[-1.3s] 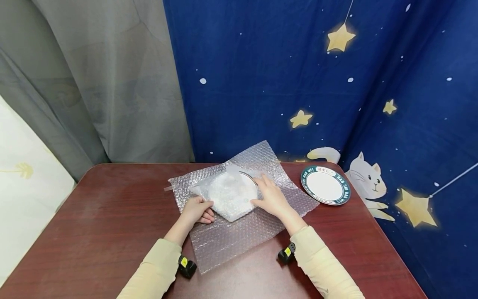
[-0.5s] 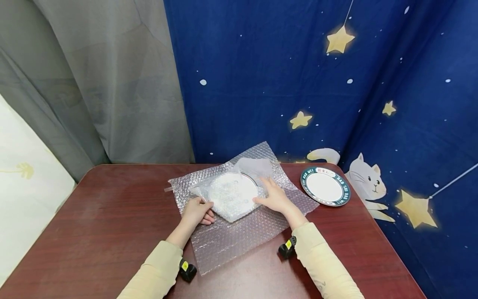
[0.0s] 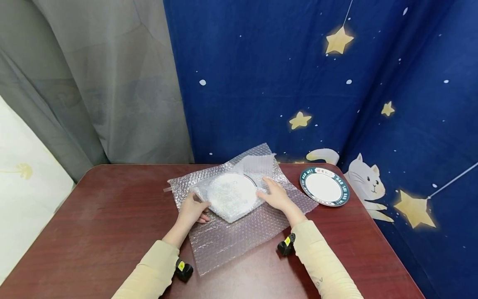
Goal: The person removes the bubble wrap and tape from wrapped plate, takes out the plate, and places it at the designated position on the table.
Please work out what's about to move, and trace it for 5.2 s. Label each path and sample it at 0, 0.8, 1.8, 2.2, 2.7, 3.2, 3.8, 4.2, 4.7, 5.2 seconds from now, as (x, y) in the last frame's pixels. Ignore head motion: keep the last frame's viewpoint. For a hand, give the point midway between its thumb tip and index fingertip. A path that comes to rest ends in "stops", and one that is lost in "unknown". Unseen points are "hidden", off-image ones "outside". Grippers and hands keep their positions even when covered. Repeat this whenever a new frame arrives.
left hand: (200, 200) (194, 194) (196, 185) (195, 181) (192, 180) (190, 182) (190, 184) (189, 185) (188, 187) (187, 189)
right hand: (256, 185) (258, 186) (262, 183) (262, 180) (261, 179) (261, 180) (262, 182) (263, 184) (264, 186) (266, 187)

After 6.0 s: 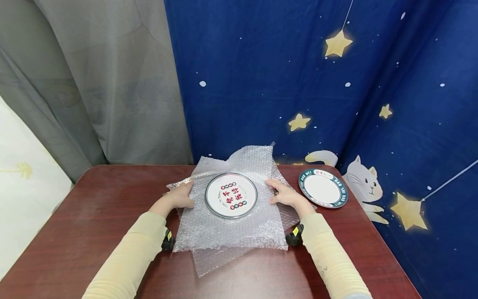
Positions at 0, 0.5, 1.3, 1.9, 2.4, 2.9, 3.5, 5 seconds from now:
left hand: (187, 193) (189, 196) (195, 194) (193, 195) (197, 197) (198, 201) unknown

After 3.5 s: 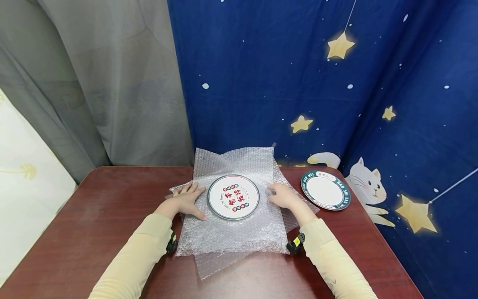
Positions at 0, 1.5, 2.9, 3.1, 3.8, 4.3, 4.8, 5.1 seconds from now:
white plate with red characters: (233, 197) (234, 197) (235, 197) (236, 196) (241, 192) (245, 188) (250, 185) (253, 183)
right hand: (264, 193) (252, 199) (252, 203) (253, 204) (257, 203) (260, 199) (265, 197) (270, 196)

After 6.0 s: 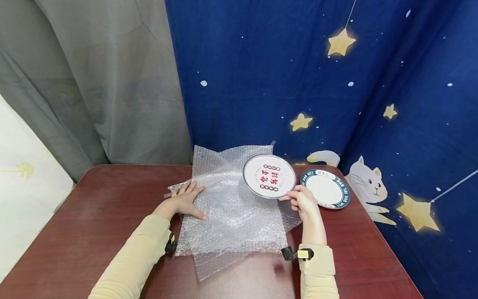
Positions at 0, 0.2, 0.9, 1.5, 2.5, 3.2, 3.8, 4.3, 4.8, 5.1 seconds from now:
white plate with red characters: (270, 176) (275, 175) (291, 174) (303, 176) (320, 180) (327, 186) stops
right hand: (284, 192) (289, 192) (303, 192) (311, 194) (324, 198) (328, 204) stops

